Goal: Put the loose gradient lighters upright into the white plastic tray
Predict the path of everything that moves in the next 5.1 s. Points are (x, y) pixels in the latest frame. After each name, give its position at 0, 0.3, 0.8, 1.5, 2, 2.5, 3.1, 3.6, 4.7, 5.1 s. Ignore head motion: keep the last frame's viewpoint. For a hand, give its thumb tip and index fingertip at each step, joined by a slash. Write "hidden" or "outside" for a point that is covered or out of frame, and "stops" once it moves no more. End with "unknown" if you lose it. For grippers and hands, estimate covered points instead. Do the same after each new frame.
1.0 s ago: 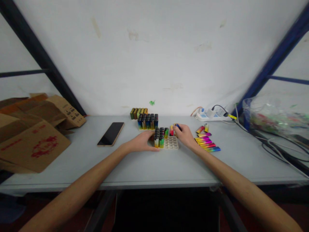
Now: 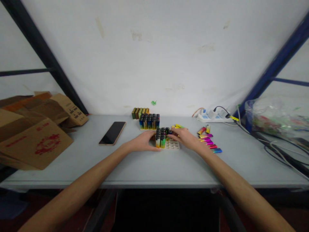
magenta-gold gradient lighter: (208, 142) (208, 142) (206, 142) (197, 126) (183, 127) (184, 130) (182, 128) (169, 138) stops
magenta-gold gradient lighter: (207, 135) (207, 135) (207, 135) (207, 135) (207, 135) (207, 135) (207, 135) (207, 135) (203, 133) (199, 127)
right hand: (167, 135)/(171, 137) (170, 135)/(174, 136) (210, 146)/(206, 143) (198, 124)/(196, 125) (182, 123)/(181, 127) (182, 124)/(185, 133) (181, 122)/(177, 128) (170, 135)/(173, 137) (206, 137)/(205, 135) (200, 129)/(200, 128)

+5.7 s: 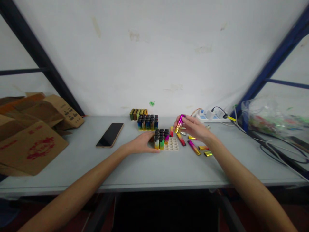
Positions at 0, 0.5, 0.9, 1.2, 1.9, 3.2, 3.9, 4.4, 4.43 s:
white plastic tray: (167, 145) (167, 145) (167, 145) (167, 145) (167, 145) (155, 149) (166, 142) stops
magenta-gold gradient lighter: (179, 124) (178, 130) (179, 132) (179, 132) (170, 138) (154, 145) (165, 139) stops
left hand: (160, 153)/(159, 137) (160, 152)/(160, 137) (160, 152)/(158, 139) (160, 152)/(159, 139) (161, 153)/(159, 138) (145, 155)/(150, 140) (160, 149)/(156, 137) (157, 150)/(156, 137) (157, 150)/(155, 137)
right hand: (183, 119)/(178, 123) (177, 123)/(175, 133) (177, 128)/(180, 135) (177, 126)/(179, 135) (170, 135)/(172, 138) (169, 139)/(166, 136) (183, 131)/(183, 132) (183, 128)/(182, 126) (182, 128)/(181, 126)

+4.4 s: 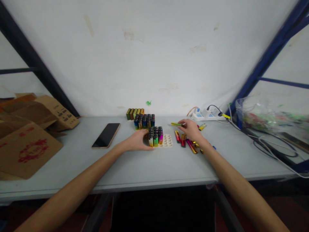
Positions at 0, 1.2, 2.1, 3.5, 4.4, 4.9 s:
green gradient lighter: (177, 124) (178, 129) (162, 141) stops
red-gold gradient lighter: (193, 127) (193, 127) (193, 127) (184, 121) (178, 128) (177, 129)
right hand: (178, 126)/(178, 125) (172, 128)/(176, 134) (163, 139)/(166, 141) (184, 120)/(185, 122) (172, 124)/(177, 134) (170, 127)/(175, 135)

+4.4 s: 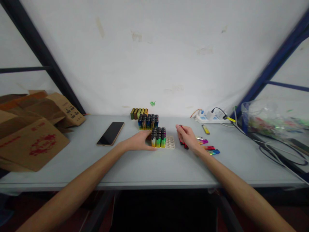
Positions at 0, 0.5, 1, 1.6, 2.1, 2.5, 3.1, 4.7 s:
red-gold gradient lighter: (182, 129) (181, 130) (172, 132) (168, 134) stops
red-gold gradient lighter: (181, 139) hidden hidden hidden (179, 136) (181, 125) (182, 128) (168, 135)
right hand: (176, 125)/(180, 135) (174, 128)/(178, 136) (171, 129)/(174, 135) (171, 134)/(170, 134) (176, 136)/(182, 137) (179, 125)/(178, 125) (178, 125)/(177, 130) (169, 132)/(170, 135)

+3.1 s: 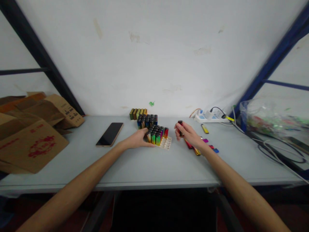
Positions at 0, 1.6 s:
red-gold gradient lighter: (181, 128) (167, 136)
right hand: (177, 125)/(176, 130) (169, 132)/(170, 135)

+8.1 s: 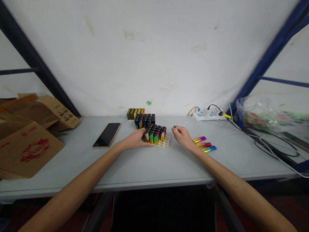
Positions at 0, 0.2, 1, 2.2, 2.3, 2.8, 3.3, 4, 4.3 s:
silver-gold gradient lighter: (176, 128) (175, 126) (164, 139) stops
magenta-gold gradient lighter: (199, 140) (199, 140) (199, 140) (195, 133) (194, 126) (179, 125) (179, 126) (176, 128) (171, 131)
right hand: (171, 127)/(177, 135) (170, 126)/(173, 132) (163, 137)/(166, 139) (197, 136)/(199, 135) (196, 131)/(197, 130) (178, 119)/(176, 124) (172, 123)/(176, 130) (170, 126)/(174, 133) (168, 131)/(172, 135)

